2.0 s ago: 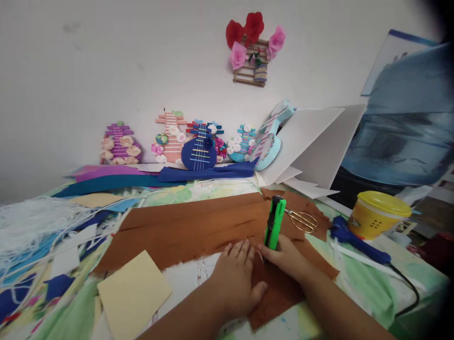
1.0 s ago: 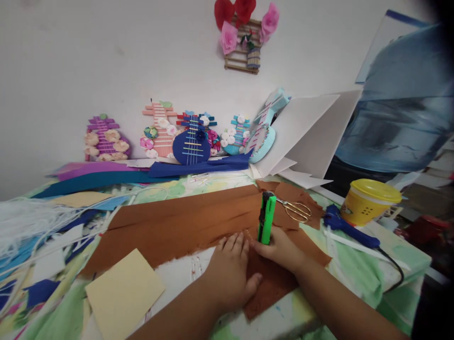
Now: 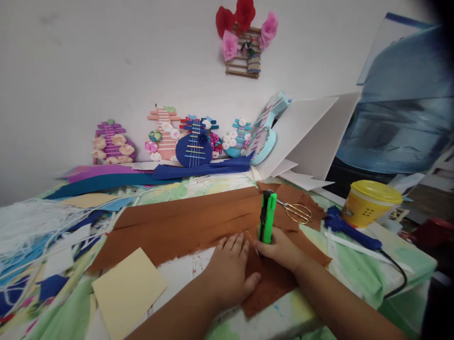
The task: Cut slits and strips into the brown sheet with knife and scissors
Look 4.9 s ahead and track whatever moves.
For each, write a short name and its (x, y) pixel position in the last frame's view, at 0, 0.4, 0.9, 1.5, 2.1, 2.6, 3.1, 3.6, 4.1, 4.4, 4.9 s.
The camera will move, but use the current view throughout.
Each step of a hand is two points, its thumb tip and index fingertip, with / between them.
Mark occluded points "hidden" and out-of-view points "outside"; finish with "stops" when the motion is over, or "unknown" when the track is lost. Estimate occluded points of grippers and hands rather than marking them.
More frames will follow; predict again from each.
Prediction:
green and black utility knife: (267, 219) (263, 224) (303, 241) (305, 245) (310, 247) (301, 245) (300, 246) (301, 239) (307, 236) (300, 239) (303, 235)
right hand: (252, 241)/(264, 244) (252, 249)/(260, 251) (263, 247)/(269, 253) (265, 251)/(269, 256) (266, 251)/(270, 256) (264, 251)/(269, 256) (263, 253)/(269, 257) (265, 253)/(273, 258) (269, 250)/(275, 256) (266, 253)/(273, 258) (269, 251)/(273, 258)

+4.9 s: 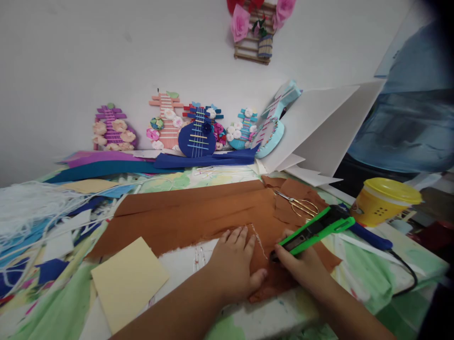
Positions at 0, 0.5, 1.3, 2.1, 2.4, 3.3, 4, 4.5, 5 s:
green and black utility knife: (313, 232) (314, 235) (313, 244) (309, 240) (322, 236) (324, 243) (315, 250) (326, 250) (336, 256)
right hand: (275, 246)/(280, 254) (274, 247)/(280, 254) (271, 254)/(279, 260) (270, 258)/(277, 264) (273, 253)/(281, 258) (273, 258)/(286, 260) stops

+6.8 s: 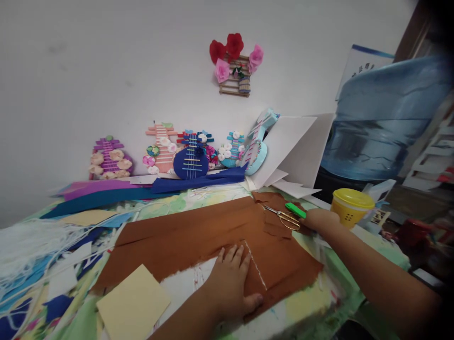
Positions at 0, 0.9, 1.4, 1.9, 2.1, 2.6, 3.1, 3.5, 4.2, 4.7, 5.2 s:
gold-handled scissors: (283, 217) (279, 216) (285, 204) (270, 305) (261, 310) (291, 256) (272, 255) (268, 258) (274, 288) (281, 298) (273, 288)
left hand: (264, 301)/(251, 253) (264, 301)/(251, 254) (256, 275)/(251, 242) (270, 321)/(272, 274) (259, 308)/(260, 264) (252, 290)/(245, 246) (263, 308)/(258, 267) (260, 308)/(254, 263) stops

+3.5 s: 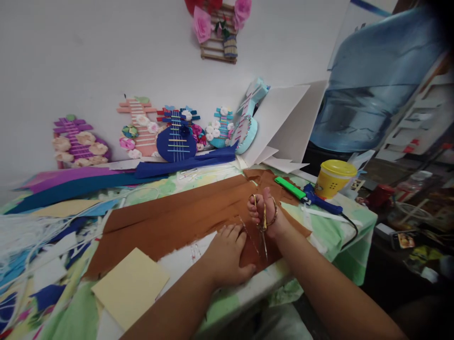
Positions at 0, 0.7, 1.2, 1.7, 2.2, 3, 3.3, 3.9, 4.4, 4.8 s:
gold-handled scissors: (262, 227) (264, 257) (270, 265) (261, 256) (262, 255) (250, 257) (258, 261) (278, 248) (268, 234) (260, 233)
left hand: (255, 269)/(248, 233) (256, 269)/(248, 233) (259, 268)/(248, 233) (257, 267)/(248, 233) (261, 280)/(250, 233) (262, 296)/(256, 238) (261, 288)/(256, 240) (256, 270)/(257, 268) stops
right hand: (259, 187)/(254, 202) (286, 235)/(273, 226) (294, 239)/(282, 237) (278, 224)/(274, 233) (279, 209)/(279, 225) (278, 209)/(278, 224) (297, 216)/(287, 230) (327, 208)/(297, 216) (281, 198)/(271, 212) (264, 199)/(266, 216)

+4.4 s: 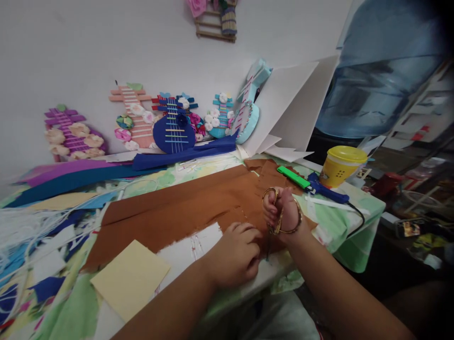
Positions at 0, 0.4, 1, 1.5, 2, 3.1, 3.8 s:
gold-handled scissors: (274, 227) (270, 227) (252, 195) (227, 202) (224, 201) (235, 200) (241, 198)
left hand: (258, 260)/(261, 260) (258, 261)/(263, 260) (261, 264)/(258, 263) (266, 255)/(251, 237) (263, 254)/(246, 224) (269, 269)/(252, 230) (270, 275)/(253, 239)
right hand: (286, 187)/(274, 202) (267, 188)/(269, 207) (238, 194)/(251, 192) (223, 209)/(226, 191) (219, 209)/(222, 190) (233, 209)/(229, 190) (239, 207)/(238, 191)

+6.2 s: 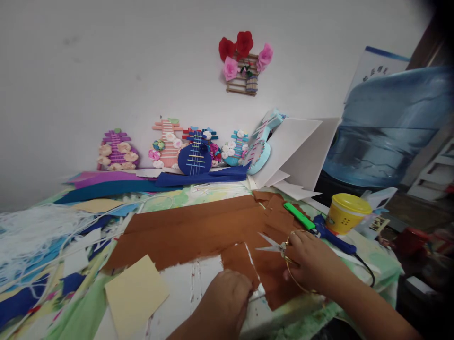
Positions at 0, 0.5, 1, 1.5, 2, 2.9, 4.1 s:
gold-handled scissors: (282, 249) (276, 245) (276, 255) (273, 254) (272, 248) (264, 242) (261, 240)
large brown sheet: (213, 230) (215, 221) (232, 229) (232, 230) (230, 224) (226, 228) (226, 230)
left hand: (249, 290)/(250, 301) (247, 241)/(249, 244) (236, 219)/(239, 220) (234, 222)/(237, 223) (233, 214)/(235, 216) (230, 208)/(228, 205) (228, 214)/(226, 210)
right hand: (293, 263)/(291, 255) (285, 249)/(285, 246) (281, 263)/(283, 255) (281, 265)/(286, 260) (276, 264)/(281, 248) (267, 257)/(272, 244) (263, 255)/(268, 243)

